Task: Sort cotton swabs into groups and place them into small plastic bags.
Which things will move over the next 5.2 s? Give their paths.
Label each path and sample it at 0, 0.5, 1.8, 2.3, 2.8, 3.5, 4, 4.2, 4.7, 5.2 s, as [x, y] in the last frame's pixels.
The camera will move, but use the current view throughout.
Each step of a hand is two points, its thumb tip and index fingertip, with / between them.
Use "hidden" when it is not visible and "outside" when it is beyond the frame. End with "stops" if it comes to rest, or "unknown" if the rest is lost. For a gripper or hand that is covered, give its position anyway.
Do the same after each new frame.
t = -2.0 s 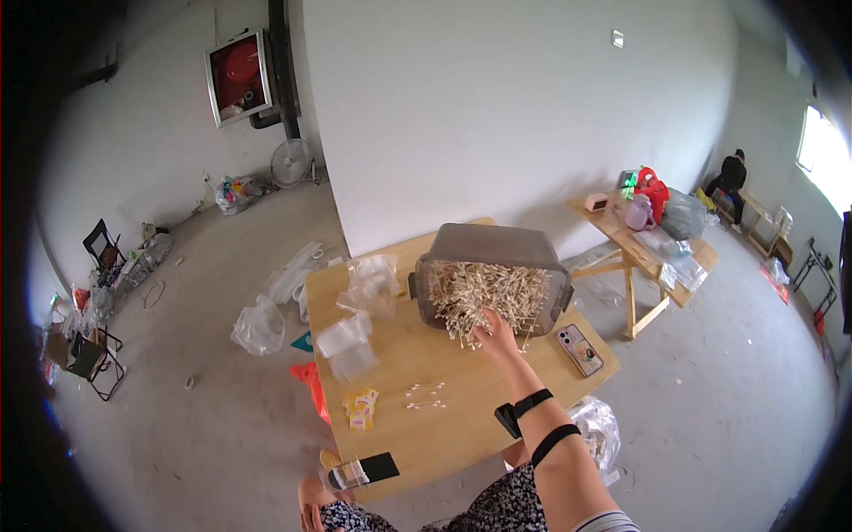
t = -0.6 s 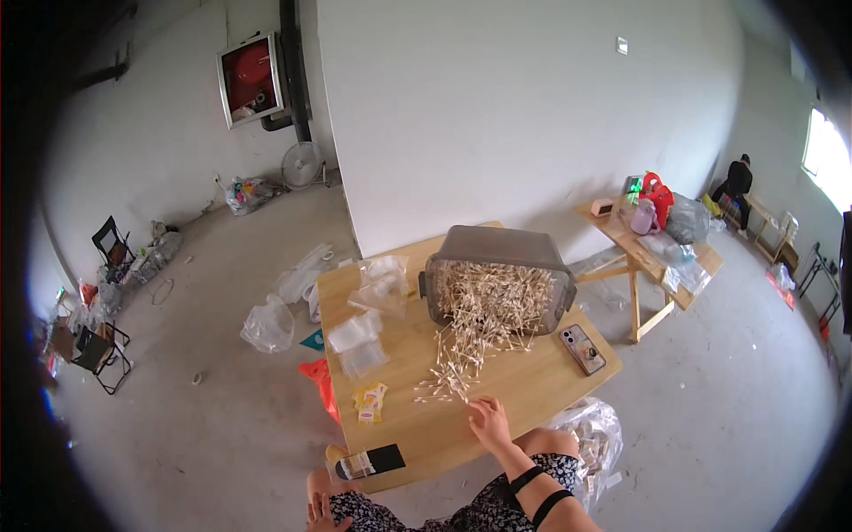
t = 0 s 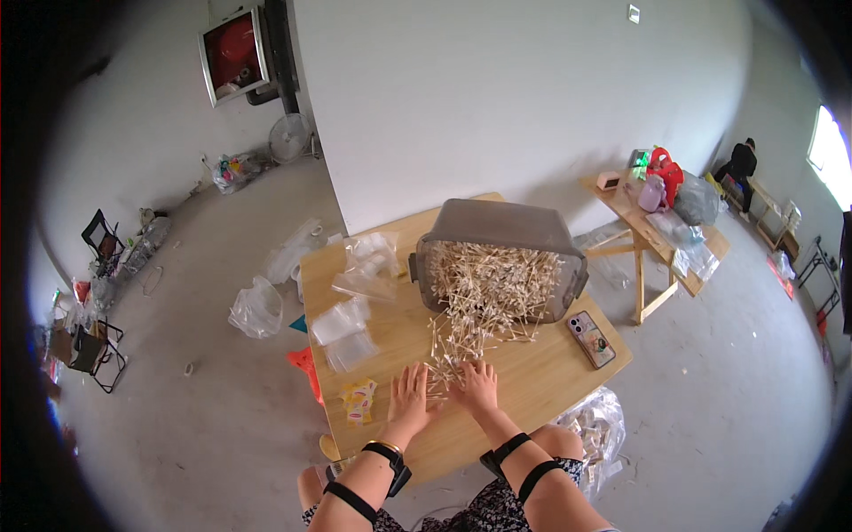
small bunch of cotton swabs: [442, 379] [424, 392] [444, 410] [442, 414] [442, 421] [423, 424] [426, 418] [433, 418] [424, 426] [417, 425]
left hand: [440, 403]/[423, 367] [431, 427]/[429, 405] [438, 426]/[433, 397] [428, 424]/[431, 413] [429, 433]/[433, 420] [428, 437]/[405, 404] [425, 435]/[409, 405] [424, 438]/[419, 413] [423, 441]/[411, 412] [413, 441]/[404, 415]
right hand: [450, 382]/[461, 363] [429, 400]/[430, 383] [466, 410]/[455, 389] [465, 411]/[460, 400] [453, 401]/[451, 397] [433, 396]/[425, 389] [446, 412]/[434, 400] [454, 409]/[446, 396] [450, 417]/[444, 401] [452, 423]/[449, 407]

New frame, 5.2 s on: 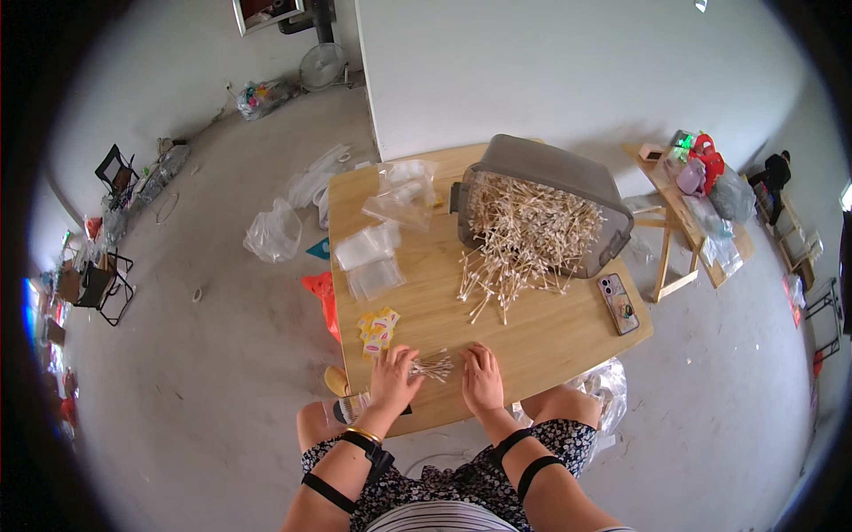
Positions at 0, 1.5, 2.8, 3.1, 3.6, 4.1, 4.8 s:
small bunch of cotton swabs: [431, 367] [432, 338] [430, 362] stops
left hand: [424, 383]/[419, 354] [445, 350]/[416, 314] [430, 380]/[420, 350] stops

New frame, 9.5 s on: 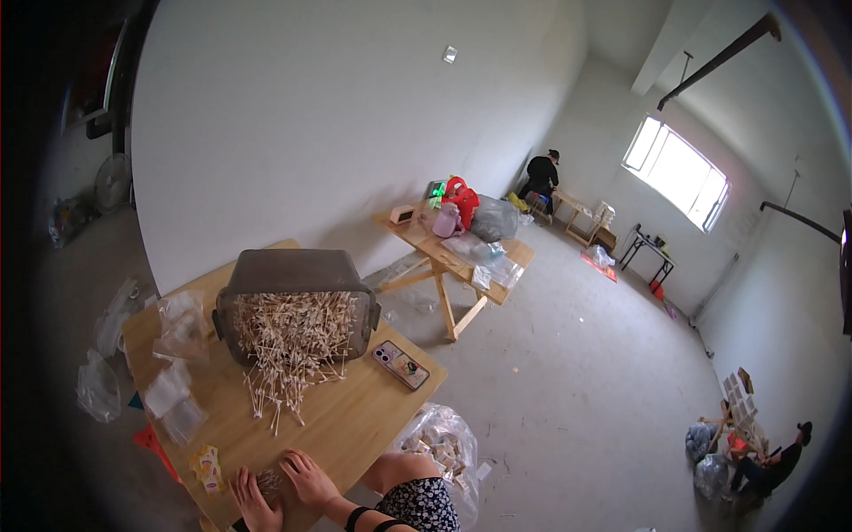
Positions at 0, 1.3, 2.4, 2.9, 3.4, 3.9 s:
right hand: [294, 482]/[282, 460] [294, 480]/[282, 458] [294, 479]/[282, 459] [293, 484]/[280, 464] [297, 472]/[288, 458] [274, 473]/[261, 461]

